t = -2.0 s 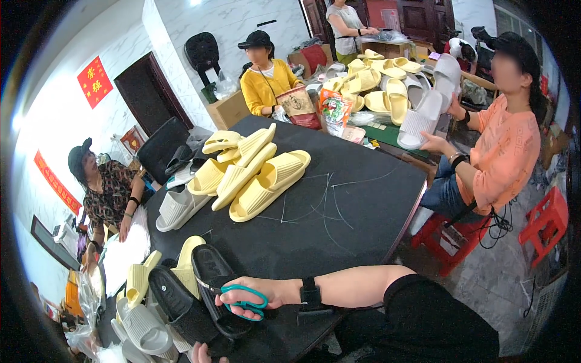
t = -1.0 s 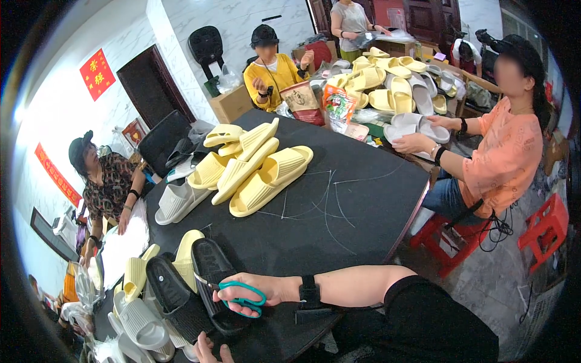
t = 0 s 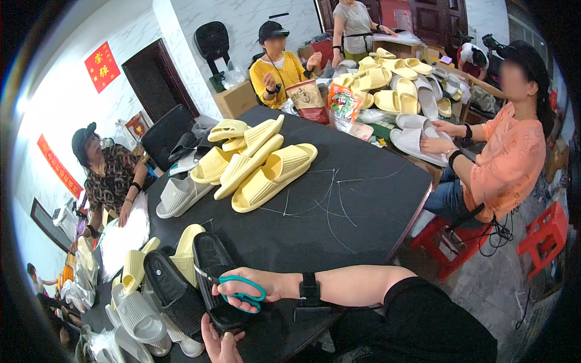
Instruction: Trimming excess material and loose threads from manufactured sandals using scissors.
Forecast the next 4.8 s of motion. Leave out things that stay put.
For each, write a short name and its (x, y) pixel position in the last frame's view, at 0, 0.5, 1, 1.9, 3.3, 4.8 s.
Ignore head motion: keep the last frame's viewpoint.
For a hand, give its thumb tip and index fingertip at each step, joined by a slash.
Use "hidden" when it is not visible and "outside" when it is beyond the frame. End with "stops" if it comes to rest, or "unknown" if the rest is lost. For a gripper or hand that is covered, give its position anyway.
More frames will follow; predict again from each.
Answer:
teal-handled scissors: (231, 285) (231, 284) (231, 280) (230, 273) (239, 276) (239, 291)
black slide sandal: (174, 292) (176, 293) (171, 285) (167, 277) (175, 292) (157, 274)
black slide sandal: (217, 276) (217, 276) (217, 276) (217, 276) (217, 276) (225, 294)
left hand: (229, 332)/(209, 314) (222, 334)/(199, 314) (224, 337)/(201, 317) (210, 337)/(192, 318) (205, 333)/(194, 319) (126, 296)/(117, 286)

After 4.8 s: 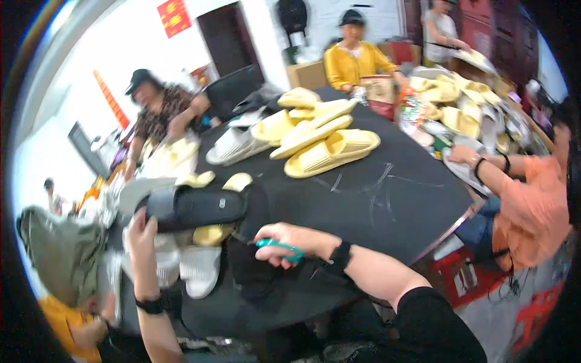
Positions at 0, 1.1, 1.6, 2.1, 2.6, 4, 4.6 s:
teal-handled scissors: (268, 246) (273, 274) (271, 265) (266, 254) (270, 243) (329, 173) (313, 187)
black slide sandal: (191, 209) (215, 229) (223, 230) (228, 220) (240, 206) (339, 143) (357, 138)
black slide sandal: (252, 245) (254, 295) (255, 291) (247, 276) (244, 262) (306, 184) (325, 167)
left hand: (150, 221)/(145, 209) (189, 193)/(195, 192) (206, 198)/(211, 198) (211, 208)/(209, 197) (229, 264)/(223, 239) (308, 178)/(304, 163) (290, 186)/(284, 176)
right hand: (258, 255)/(257, 248) (276, 289)/(264, 279) (271, 279)/(263, 270) (264, 268)/(257, 255) (263, 255)/(256, 243) (336, 156)/(320, 154) (311, 176)/(299, 180)

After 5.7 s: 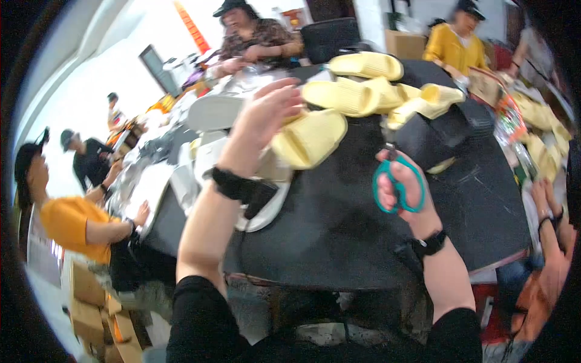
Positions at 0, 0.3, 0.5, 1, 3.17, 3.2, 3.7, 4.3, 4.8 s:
teal-handled scissors: (395, 172) (398, 182) (392, 188) (345, 222) (348, 216) (348, 214) (351, 210) stops
yellow slide sandal: (289, 118) (331, 165) (306, 157) (303, 175) stops
yellow slide sandal: (310, 139) (360, 155) (352, 165) (351, 180) stops
thin plastic threads: hidden hidden hidden hidden (237, 225) (230, 223) (187, 269) hidden hidden
left hand: (289, 87)/(295, 81) (336, 131)/(342, 117) (313, 177)/(324, 155) (267, 207)/(275, 183) (214, 244)/(229, 224) (206, 247)/(221, 226) (166, 287)/(187, 281) (196, 289)/(201, 305) (219, 258)/(214, 239)
right hand: (394, 162)/(380, 157) (400, 171)/(384, 165) (397, 182)/(374, 175) (339, 228)/(326, 228) (339, 220)/(331, 222) (340, 219)/(332, 221) (343, 212)/(334, 215) (345, 209)/(336, 213) (339, 210)/(339, 216)

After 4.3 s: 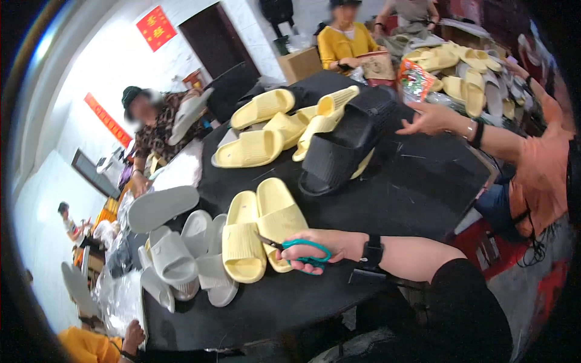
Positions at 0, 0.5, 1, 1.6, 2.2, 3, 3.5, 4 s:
teal-handled scissors: (292, 249) (290, 251) (296, 224) (299, 216) (285, 225) (278, 224) (275, 229) (313, 223)
left hand: outside (210, 338)/(198, 324) (228, 271)/(239, 270) (242, 277)/(249, 266) (229, 244)/(239, 240) (232, 245)/(241, 235) (236, 245)/(241, 235) (233, 248)/(238, 238)
right hand: (284, 254)/(281, 260) (279, 257)/(285, 261) (285, 227)/(282, 226) (289, 220)/(288, 217) (296, 235)/(277, 214) (295, 230)/(271, 213) (290, 233)/(266, 218) (327, 227)/(305, 213)

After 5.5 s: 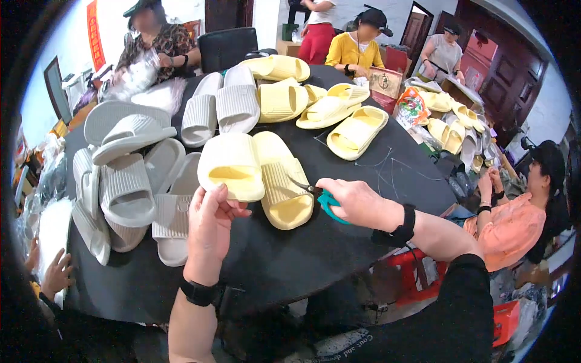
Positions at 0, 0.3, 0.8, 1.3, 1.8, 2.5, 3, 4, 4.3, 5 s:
teal-handled scissors: (322, 196) (326, 192) (313, 184) (377, 160) (404, 160) (404, 200) (381, 210) (374, 104) (332, 107) (309, 175)
yellow slide sandal: (231, 166) (239, 168) (240, 167) (242, 178) (209, 147) (245, 219) (245, 226) (322, 93) stops
yellow slide sandal: (282, 181) (282, 181) (283, 182) (333, 161) (344, 173) (367, 231) (353, 238) (349, 105) stops
left hand: (221, 186)/(226, 180) (232, 192)/(236, 185) (235, 194)/(238, 182) (234, 207)/(236, 189) (152, 193)/(160, 176) (195, 197)/(204, 190) (204, 198)/(215, 193) (216, 184)/(226, 188) (219, 190)/(227, 192) (234, 135)/(223, 122)
right hand: (329, 204)/(321, 186) (317, 207)/(321, 185) (308, 197)/(309, 172) (373, 166)/(373, 144) (397, 172)/(397, 140) (406, 210)/(393, 185) (373, 220)/(366, 196) (365, 98)/(366, 95) (326, 104)/(321, 97) (307, 165)/(287, 169)

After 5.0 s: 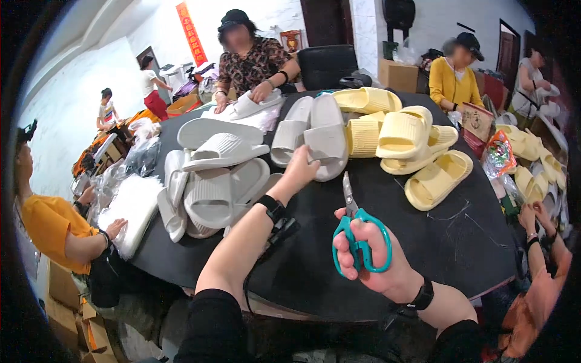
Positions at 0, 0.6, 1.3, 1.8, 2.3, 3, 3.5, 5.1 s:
teal-handled scissors: (358, 227) (364, 221) (377, 228) (423, 215) (375, 225) (346, 254) (343, 250) (358, 237)
light gray slide sandal: (327, 138) (325, 141) (352, 183) (376, 199) (381, 186) (365, 191) (362, 191) (319, 217)
light gray slide sandal: (290, 132) (294, 134) (328, 182) (347, 202) (354, 205) (335, 203) (327, 201) (361, 207)
thin plastic threads: hidden hidden hidden hidden hidden (314, 217) (315, 222) (178, 273)
left hand: (317, 161)/(308, 146) (317, 168)/(309, 170) (309, 224)/(311, 226) (355, 248)/(352, 248) (324, 215)/(325, 225) (301, 200)/(307, 207) (297, 203)/(304, 209) (166, 280)/(176, 287)
right hand: (356, 220)/(341, 216) (361, 218)/(351, 212) (389, 228)/(353, 218) (454, 218)/(391, 206) (376, 234)/(350, 216) (338, 254)/(337, 268) (335, 250)/(326, 253) (351, 227)/(338, 229)

